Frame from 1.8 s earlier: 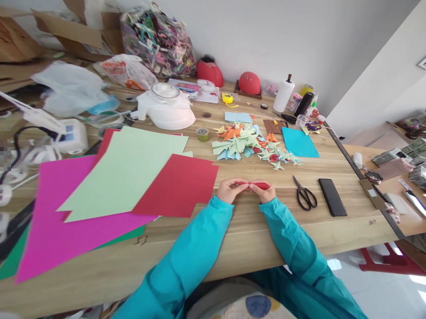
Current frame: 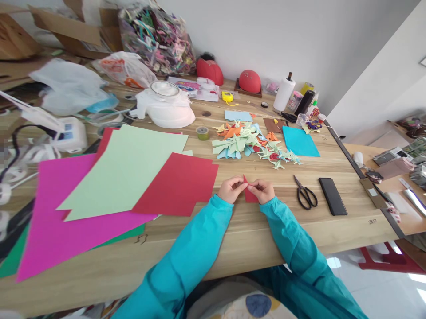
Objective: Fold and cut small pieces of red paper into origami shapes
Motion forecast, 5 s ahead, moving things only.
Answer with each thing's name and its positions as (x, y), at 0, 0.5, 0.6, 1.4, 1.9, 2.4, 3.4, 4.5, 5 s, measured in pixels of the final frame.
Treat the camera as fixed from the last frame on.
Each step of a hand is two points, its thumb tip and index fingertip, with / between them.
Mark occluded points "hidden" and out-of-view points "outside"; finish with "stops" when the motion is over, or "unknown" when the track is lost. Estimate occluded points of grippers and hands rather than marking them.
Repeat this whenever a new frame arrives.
small folded red paper: (250, 192) (249, 194) (249, 194) (249, 197) (247, 198) (250, 193) (249, 190) (242, 183) (245, 182)
left hand: (249, 183)/(246, 187) (249, 183)/(243, 189) (249, 184)/(244, 189) (248, 180)/(243, 189) (243, 176)/(240, 190) (250, 184)/(247, 184) (249, 182)/(247, 185) (248, 181)/(245, 179) (246, 180)/(246, 183)

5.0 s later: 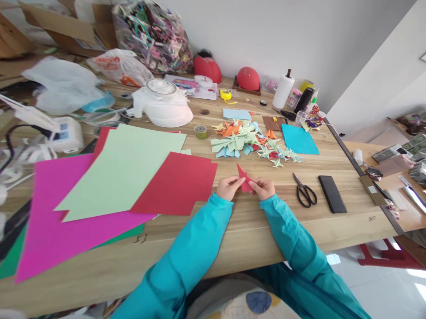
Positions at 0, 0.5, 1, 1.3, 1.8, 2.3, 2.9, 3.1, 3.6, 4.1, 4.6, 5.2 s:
small folded red paper: (244, 181) (246, 182) (251, 178) (251, 178) (242, 184) (245, 187) (253, 182) (253, 181) (251, 181) (256, 181) stops
left hand: (246, 178)/(245, 182) (248, 180)/(245, 187) (250, 183)/(245, 192) (248, 179)/(245, 189) (243, 174)/(240, 177) (245, 176)/(243, 178) (247, 182)/(239, 180) (250, 186)/(246, 177) (248, 185)/(245, 182) (250, 186)/(249, 183) stops
right hand: (249, 182)/(248, 185) (250, 182)/(249, 184) (253, 178)/(253, 181) (254, 177)/(254, 180) (246, 187)/(244, 186) (247, 185)/(245, 183) (249, 184)/(253, 174) (250, 182)/(256, 171) (249, 186)/(251, 178) (249, 184)/(250, 185) (250, 184)/(250, 182) (250, 185)/(250, 180)

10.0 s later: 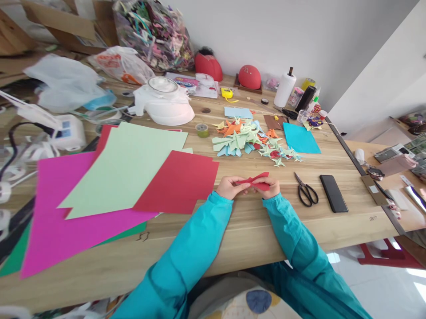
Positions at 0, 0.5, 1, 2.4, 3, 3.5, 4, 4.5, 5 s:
small folded red paper: (254, 181) (255, 181) (253, 180) (255, 182) (254, 186) (253, 192) stops
left hand: (252, 185)/(250, 182) (250, 184)/(249, 185) (252, 183)/(250, 182) (252, 181)/(248, 187) (249, 181)/(247, 185) (251, 183)/(248, 187) (249, 183)/(250, 179) (246, 186)/(248, 184) (243, 184)/(247, 183)
right hand: (251, 186)/(252, 184) (253, 185)/(254, 182) (251, 187)/(258, 167) (250, 185)/(253, 173) (255, 179)/(259, 168) (247, 190)/(249, 191) stops

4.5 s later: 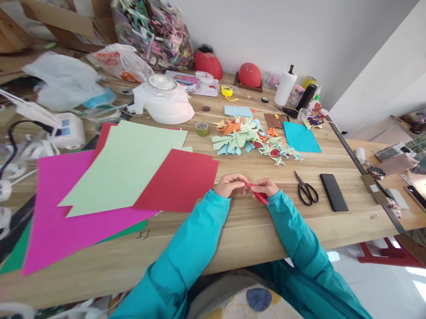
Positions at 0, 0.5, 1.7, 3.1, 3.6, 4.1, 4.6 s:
small folded red paper: (256, 191) (255, 191) (254, 190) (255, 191) (256, 191) (254, 189) (252, 183)
left hand: (246, 184)/(248, 183) (243, 182)/(247, 182) (247, 175)/(246, 186) (251, 180)/(246, 188) (250, 178)/(247, 186) (243, 172)/(246, 178) (248, 178)/(247, 179)
right hand: (251, 188)/(250, 191) (251, 188)/(249, 190) (248, 188)/(247, 187) (248, 187)/(248, 188) (249, 187)/(250, 188) (248, 186)/(250, 186) (247, 184)/(247, 181)

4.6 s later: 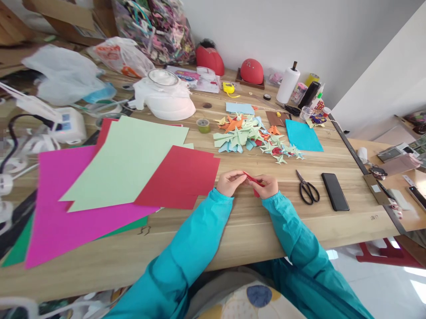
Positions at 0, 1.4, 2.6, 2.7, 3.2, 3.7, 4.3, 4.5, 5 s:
left hand: (249, 176)/(249, 177) (250, 177)/(248, 177) (251, 177)/(247, 182) (251, 176)/(247, 181) (253, 183)/(251, 177) (252, 180)/(250, 180) (253, 182)/(251, 181) stops
right hand: (248, 182)/(248, 179) (249, 184)/(249, 185) (247, 189)/(248, 185) (248, 187)/(250, 183) (254, 180)/(254, 179) (259, 173)/(254, 177) (258, 175)/(254, 180) (257, 175)/(253, 180) (260, 172)/(256, 177)

